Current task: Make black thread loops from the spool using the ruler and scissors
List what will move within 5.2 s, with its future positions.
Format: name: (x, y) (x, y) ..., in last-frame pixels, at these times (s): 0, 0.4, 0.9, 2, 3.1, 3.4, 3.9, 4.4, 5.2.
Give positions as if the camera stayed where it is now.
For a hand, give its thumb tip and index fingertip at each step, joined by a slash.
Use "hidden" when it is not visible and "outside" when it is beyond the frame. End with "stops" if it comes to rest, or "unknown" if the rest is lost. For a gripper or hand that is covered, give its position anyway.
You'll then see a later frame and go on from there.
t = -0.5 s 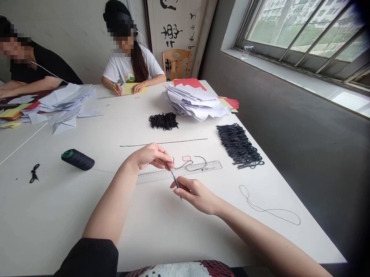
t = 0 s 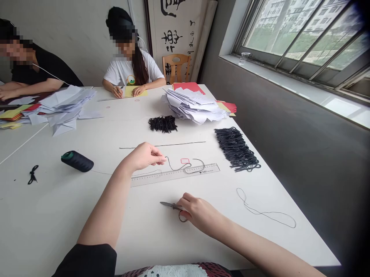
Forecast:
length of black cord: (184, 167) (185, 165) (173, 166) (165, 171) (166, 170) (166, 170) (165, 170) (161, 173) (160, 150)
left hand: (168, 160)/(164, 163) (165, 155)/(161, 161) (136, 142)/(134, 145) (119, 181)/(113, 189) (120, 179)/(112, 187) (117, 179)/(112, 186) (115, 177)/(113, 181) (130, 161)/(129, 169) (122, 157)/(119, 149)
right hand: (183, 214)/(180, 212) (197, 161)/(196, 162) (206, 144)/(207, 144) (216, 159)/(216, 164) (211, 171)/(216, 166) (211, 171)/(216, 167) (209, 171)/(214, 165) (163, 176)/(161, 182) (203, 154)/(203, 147)

